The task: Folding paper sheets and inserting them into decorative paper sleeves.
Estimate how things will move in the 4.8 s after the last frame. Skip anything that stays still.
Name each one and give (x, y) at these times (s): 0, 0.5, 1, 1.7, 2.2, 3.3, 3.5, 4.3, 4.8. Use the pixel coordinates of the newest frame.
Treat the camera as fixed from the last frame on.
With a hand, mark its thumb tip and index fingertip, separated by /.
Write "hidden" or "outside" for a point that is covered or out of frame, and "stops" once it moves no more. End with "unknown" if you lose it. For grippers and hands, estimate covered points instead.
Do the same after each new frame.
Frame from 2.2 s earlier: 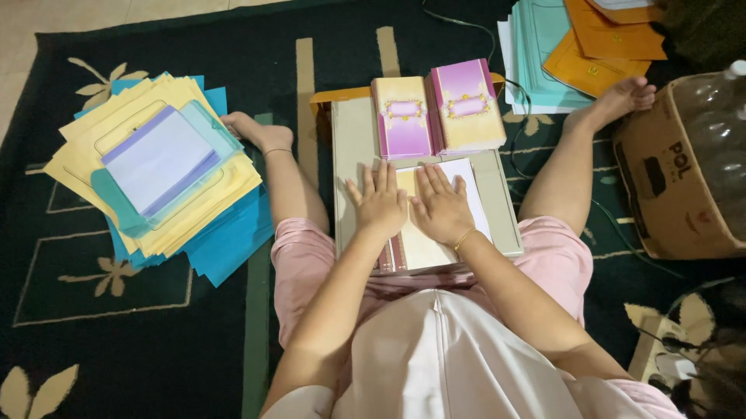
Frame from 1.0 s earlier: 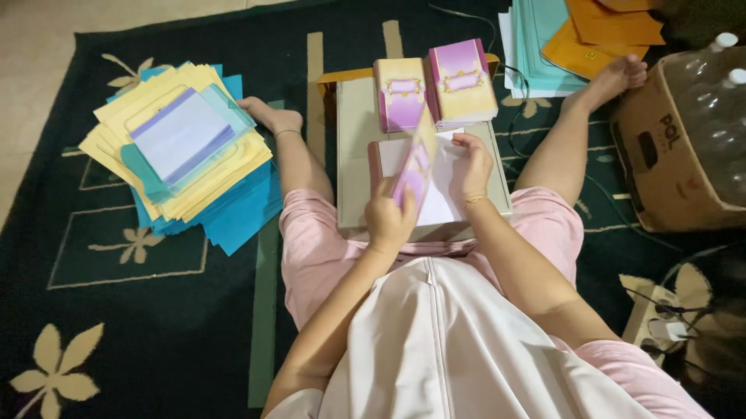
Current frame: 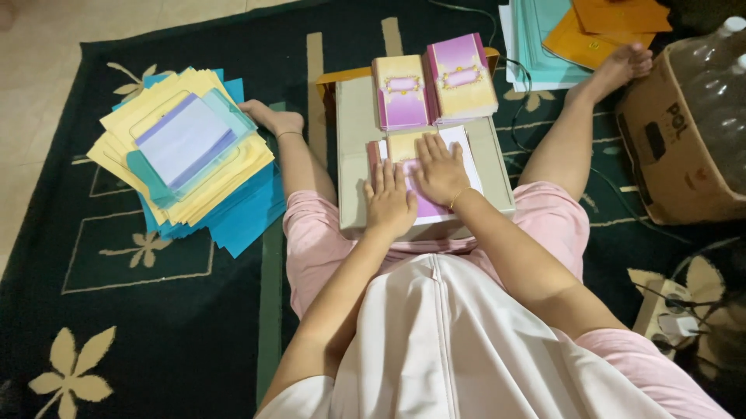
left hand: (412, 193)/(398, 167) (410, 192)/(399, 166) (410, 191)/(399, 165) (415, 195)/(398, 166) (412, 190)/(397, 163) (404, 167)/(395, 145) (417, 208)/(411, 181) (415, 201)/(407, 175) (408, 161)/(400, 140)
right hand: (415, 164)/(420, 142) (421, 157)/(426, 135) (434, 176)/(435, 153) (431, 165)/(435, 142) (419, 188)/(421, 162) stops

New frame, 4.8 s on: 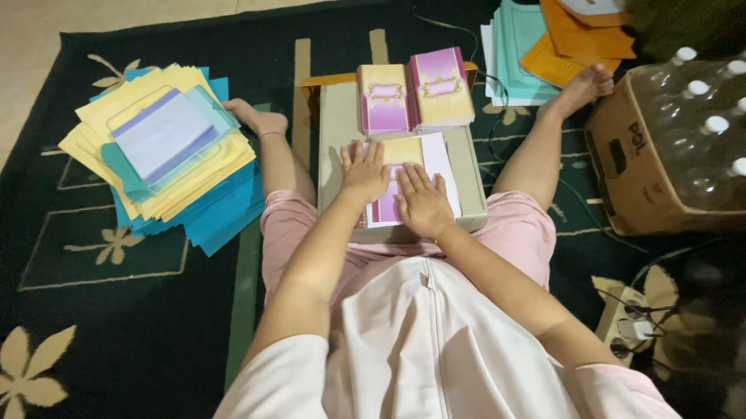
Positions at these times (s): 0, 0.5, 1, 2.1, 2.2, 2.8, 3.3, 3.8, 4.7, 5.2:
pink and yellow decorative paper sheet: (395, 180) (394, 180) (397, 176) (371, 99) stops
pink and yellow decorative paper sheet: (437, 165) (437, 165) (437, 165) (437, 165) (437, 165) (399, 203) (406, 200) (401, 195) (396, 197) (402, 194)
left hand: (387, 167)/(379, 146) (388, 215)/(372, 191) (378, 210)/(359, 179) (379, 185)/(358, 163) (387, 209)/(363, 179) (381, 209)/(364, 182) (380, 205)/(369, 181) (377, 202)/(366, 177) (375, 203)/(362, 178) (377, 203)/(351, 174)
right hand: (399, 194)/(400, 171) (396, 197)/(409, 162) (397, 198)/(412, 163) (403, 197)/(413, 173) (402, 197)/(412, 172) (398, 188)/(418, 159) (384, 185)/(386, 161) (392, 211)/(393, 185) (400, 174)/(414, 154) (425, 202)/(457, 174)

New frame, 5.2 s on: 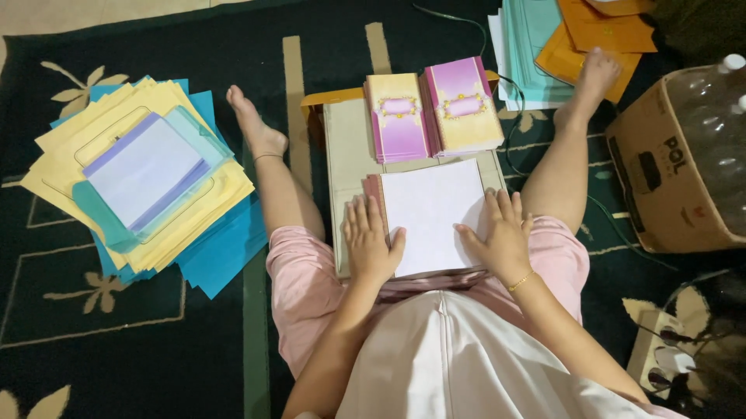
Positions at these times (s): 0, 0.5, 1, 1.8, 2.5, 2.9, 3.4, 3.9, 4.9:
pink and yellow decorative paper sheet: (430, 218) (430, 219) (424, 220) (405, 224) (404, 233) (421, 223) stops
left hand: (404, 230)/(372, 197) (403, 232)/(380, 198) (409, 235)/(383, 200) (399, 228)/(383, 200) (403, 229)/(399, 215) (395, 216)/(393, 198) (414, 232)/(404, 203) (413, 230)/(399, 200) (421, 235)/(411, 205)
right hand: (457, 227)/(489, 194) (460, 232)/(492, 199) (457, 224)/(447, 202) (403, 230)/(406, 199) (428, 224)/(416, 205) (421, 235)/(412, 212) (416, 199)/(421, 170) (431, 236)/(427, 205) (427, 236)/(427, 205)

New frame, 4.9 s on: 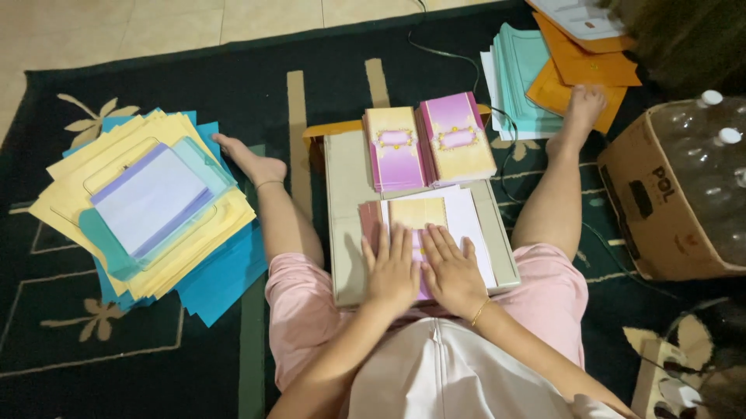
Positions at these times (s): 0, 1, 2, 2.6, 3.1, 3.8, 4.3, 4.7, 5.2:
pink and yellow decorative paper sheet: (420, 248) (422, 249) (423, 251) (410, 256) (388, 210) (399, 154) stops
white and yellow paper sheet: (463, 227) (463, 227) (463, 227) (463, 227) (463, 227) (463, 227) (439, 262) (431, 264) (428, 262)
left hand: (417, 263)/(408, 233) (417, 269)/(396, 233) (412, 254)/(412, 225) (397, 260)/(355, 234) (364, 210)/(359, 206) (388, 178)/(370, 172) (401, 258)/(377, 231) (398, 259)/(375, 233) (395, 261)/(382, 233)
right hand: (423, 264)/(424, 232) (424, 264)/(425, 233) (423, 264)/(425, 234) (423, 270)/(435, 229) (420, 275)/(427, 239) (421, 276)/(429, 239) (410, 263)/(417, 233) (439, 239)/(450, 213) (410, 246)/(411, 217)

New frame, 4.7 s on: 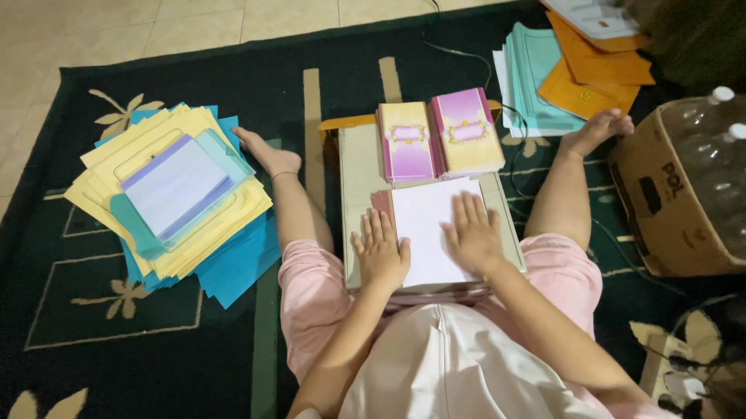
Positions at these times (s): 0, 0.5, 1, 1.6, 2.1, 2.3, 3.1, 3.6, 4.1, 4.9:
white and yellow paper sheet: (435, 232) (431, 228) (424, 224) (434, 233) (448, 255) (447, 255) (450, 225) (478, 157) (494, 158) (516, 173)
left hand: (406, 240)/(384, 216) (403, 242)/(391, 217) (401, 242)/(389, 216) (401, 242)/(387, 213) (403, 241)/(392, 214) (402, 241)/(391, 214) (410, 231)/(394, 202) (426, 213)/(405, 186) (416, 207)/(401, 182) (399, 224)/(388, 210)
right hand: (445, 223)/(456, 199) (417, 228)/(419, 202) (422, 253)/(422, 224) (432, 259)/(437, 226) (439, 229)/(456, 200) (447, 233)/(465, 207) (459, 223)/(458, 215) (481, 190)/(477, 188) (476, 189)/(472, 191) (454, 218)/(453, 215)

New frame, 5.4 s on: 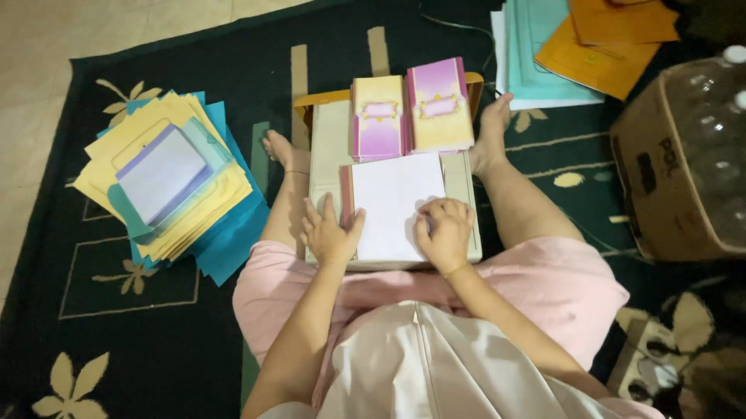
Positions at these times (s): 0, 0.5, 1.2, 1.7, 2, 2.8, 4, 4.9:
left hand: (365, 211)/(330, 196) (369, 218)/(331, 200) (387, 218)/(363, 193) (378, 220)/(365, 195) (375, 218)/(363, 192) (372, 213)/(362, 188) (366, 217)/(366, 191) (361, 215)/(360, 187)
right hand: (418, 218)/(420, 214) (427, 214)/(432, 210) (426, 227)/(428, 213) (397, 206)/(412, 179) (383, 220)/(386, 192) (389, 194)/(400, 168) (380, 215)/(388, 194) (388, 198)/(404, 172)

